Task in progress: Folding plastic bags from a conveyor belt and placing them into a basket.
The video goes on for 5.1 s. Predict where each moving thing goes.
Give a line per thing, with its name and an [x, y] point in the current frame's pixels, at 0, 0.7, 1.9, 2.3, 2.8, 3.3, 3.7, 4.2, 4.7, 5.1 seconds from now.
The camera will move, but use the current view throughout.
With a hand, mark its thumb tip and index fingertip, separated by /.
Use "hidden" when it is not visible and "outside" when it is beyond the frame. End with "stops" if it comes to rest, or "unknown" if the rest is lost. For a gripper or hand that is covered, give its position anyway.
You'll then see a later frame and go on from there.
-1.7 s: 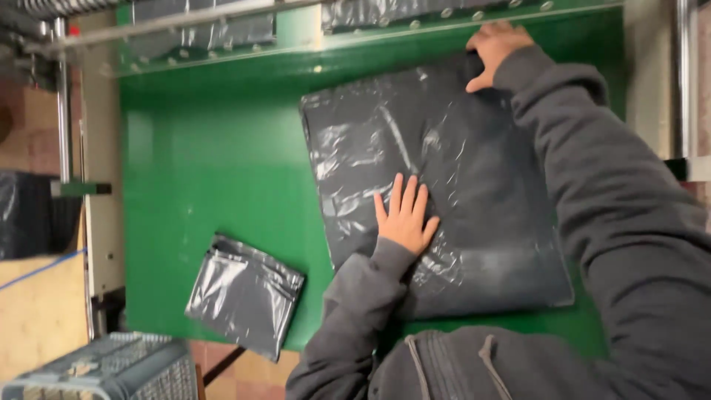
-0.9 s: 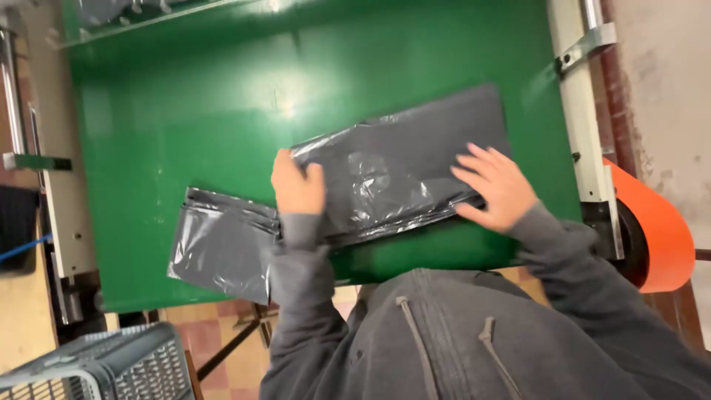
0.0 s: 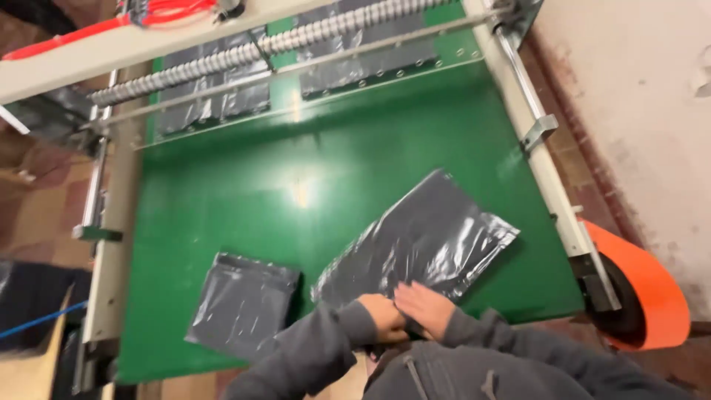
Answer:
wide black plastic bag bundle: [413, 247] [455, 234] [288, 286] outside outside outside outside stops
narrow black plastic bag bundle: [214, 83] [214, 83] [214, 83] [214, 83] [214, 83] [214, 83] [214, 83] [214, 83] [214, 83] [203, 286]
wide black plastic bag bundle: [367, 47] [367, 47] [367, 47] [367, 47] [367, 47] [367, 47] [367, 47] [367, 47] [367, 47] [407, 272]
left hand: [400, 327]/[390, 321] [411, 216]/[390, 213] [251, 269]/[239, 264] outside outside outside outside [217, 397]/[229, 393] [197, 376]/[227, 364] outside
right hand: [412, 325]/[395, 298] [497, 288]/[498, 274] [301, 279]/[298, 241] [150, 361]/[134, 353] outside outside/[148, 397] outside [387, 352]/[385, 347] [425, 343]/[417, 331] outside/[446, 389]

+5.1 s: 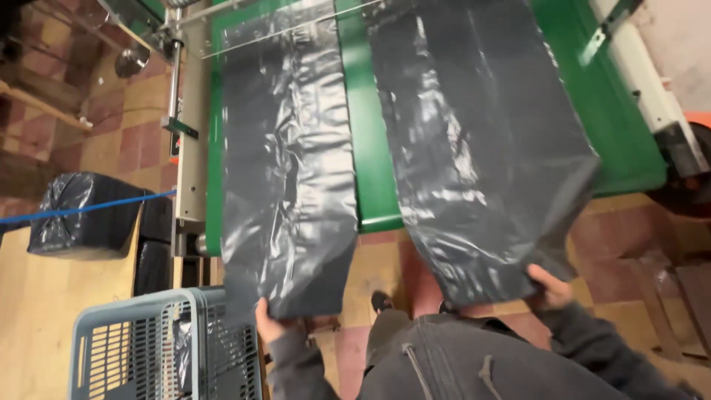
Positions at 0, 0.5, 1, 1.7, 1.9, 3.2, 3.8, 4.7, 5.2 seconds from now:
narrow black plastic bag bundle: [289, 167] [267, 130] [267, 108] [285, 119] [289, 112] [280, 142] [311, 162] [305, 168] [305, 168]
wide black plastic bag bundle: [483, 150] [505, 99] [505, 99] [505, 99] [505, 99] [505, 99] [505, 99] [450, 127] [445, 111]
left hand: [260, 296]/[270, 287] [208, 126]/[216, 147] [225, 174]/[218, 186] [239, 162]/[227, 166] [233, 151]/[223, 147] [259, 217]/[256, 213] [280, 183]/[278, 189] [386, 114]/[401, 118] [343, 111]/[369, 126]
right hand: [531, 265]/[520, 254] [357, 216]/[351, 164] [354, 141]/[365, 143] [357, 110]/[374, 93] [331, 59]/[333, 33] [280, 210]/[264, 181] [359, 182]/[359, 181] [542, 87]/[549, 80] outside

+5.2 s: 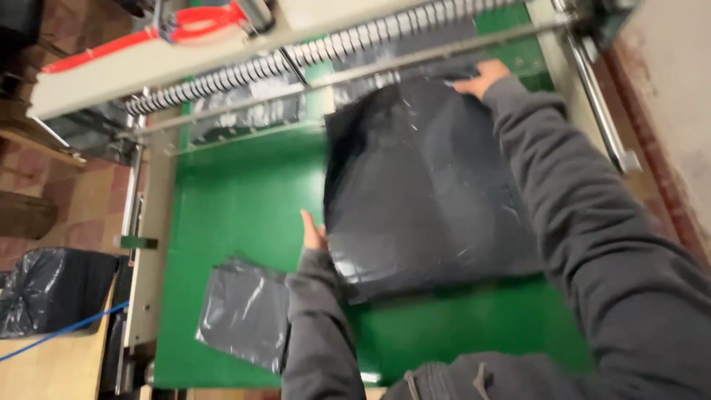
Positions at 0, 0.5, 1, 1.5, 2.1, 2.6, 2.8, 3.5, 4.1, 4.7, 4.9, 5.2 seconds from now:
wide black plastic bag bundle: [428, 189] [433, 209] [425, 231] [427, 261] [449, 262] [433, 273] [443, 274] [494, 277] [252, 306] [251, 300] [265, 295] [264, 301]
left hand: [304, 222]/[330, 243] [361, 299]/[361, 296] [375, 299]/[354, 276] [339, 224]/[384, 224] [409, 250]/[392, 229] [395, 356]/[375, 318] [397, 363]/[387, 357] [439, 257]/[422, 250] [187, 317]/[182, 313] [251, 283]/[215, 278] [260, 281]/[225, 275] [233, 284]/[229, 277]
right hand: [460, 89]/[467, 78] [460, 118]/[468, 110] [450, 141]/[450, 111] [475, 206]/[464, 197] [410, 257]/[417, 234] [451, 306]/[456, 265] [414, 364]/[401, 323] [534, 322]/[538, 319] [306, 322]/[307, 309] [261, 363]/[245, 335] [277, 374]/[259, 341] [261, 301]/[235, 272]

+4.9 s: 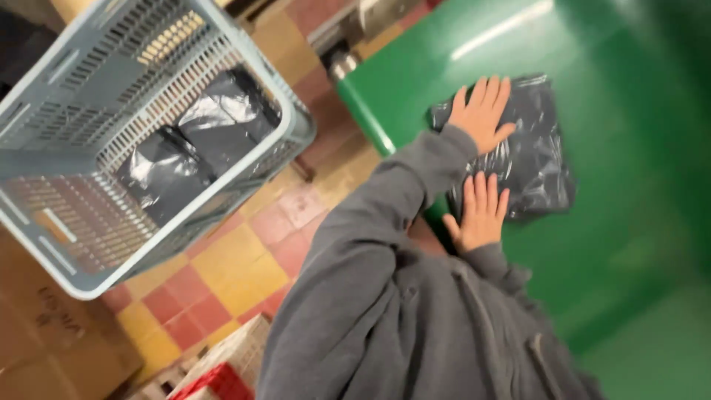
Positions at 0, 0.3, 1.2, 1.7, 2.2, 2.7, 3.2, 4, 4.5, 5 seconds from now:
wide black plastic bag bundle: [513, 150] [512, 157] [238, 137] [220, 107] stops
narrow black plastic bag bundle: outside outside outside outside outside [463, 127] [526, 99] [538, 93] [535, 98] [531, 105]
wide black plastic bag bundle: outside outside outside outside outside [601, 353] [629, 254] stops
left hand: [509, 124]/[501, 76] [528, 110]/[524, 94] [52, 219]/[67, 209] [296, 232]/[312, 231] [385, 167]/[398, 181] [317, 202]/[322, 187] outside/[665, 18] [402, 86]/[388, 85] [552, 98]/[575, 57] outside/[551, 19]
right hand: [441, 214]/[467, 178] [551, 175]/[596, 129] [253, 118]/[260, 95] [422, 274]/[421, 266] [533, 350]/[523, 337] outside [566, 238]/[574, 228] [522, 222]/[526, 230] [685, 93]/outside [679, 93]/[698, 81]

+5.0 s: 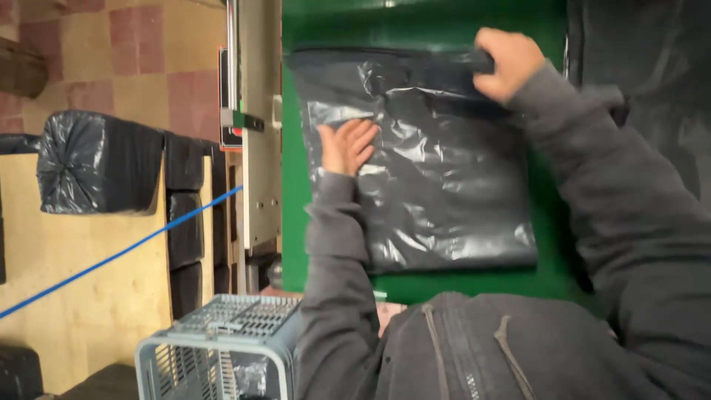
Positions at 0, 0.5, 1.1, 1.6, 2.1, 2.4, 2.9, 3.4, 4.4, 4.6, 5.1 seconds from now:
narrow black plastic bag bundle: [417, 161] [420, 219] [441, 249] [434, 252] [427, 248] stops
wide black plastic bag bundle: [650, 100] [650, 100] [650, 100] [650, 100] outside [693, 207] outside [710, 135] [698, 210] [682, 202] [695, 207]
left hand: [316, 130]/[360, 119] [333, 243]/[321, 227] [413, 297]/[414, 288] [399, 260]/[379, 244] [565, 274]/[548, 276] [566, 274]/[532, 278] [588, 109]/[562, 108] [684, 107]/[667, 85] [684, 191]/[685, 152] [644, 195]/[620, 154] [591, 269]/[579, 264]
right hand: [482, 83]/[482, 65] [509, 263]/[497, 248] [448, 317]/[436, 303] [669, 344]/[671, 334] outside outside outside outside [680, 189]/[707, 145] [684, 190]/outside [637, 289]/[646, 236]

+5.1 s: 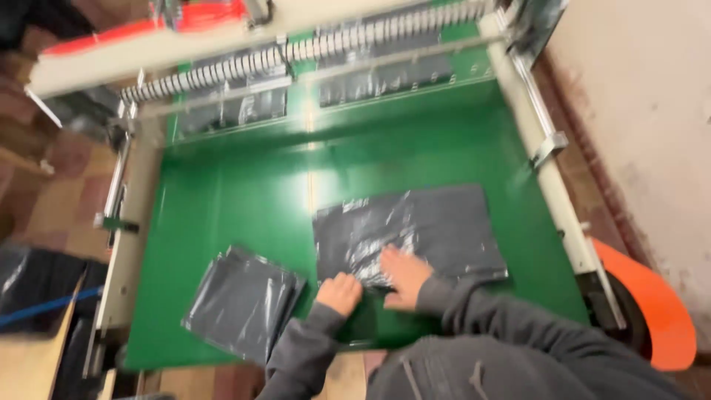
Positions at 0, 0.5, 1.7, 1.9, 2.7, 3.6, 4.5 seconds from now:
wide black plastic bag bundle: [408, 237] [448, 256] [320, 328] [224, 323] [241, 320] outside outside
left hand: [362, 295]/[356, 294] [382, 237]/[380, 240] [284, 329]/[271, 307] [191, 299]/[180, 298] [262, 265]/[253, 258] outside outside
right hand: [390, 304]/[385, 262] [482, 281]/[481, 287] [434, 298]/[435, 277] [338, 289]/[348, 283] [304, 281]/[302, 242] outside [336, 385]/[340, 372]

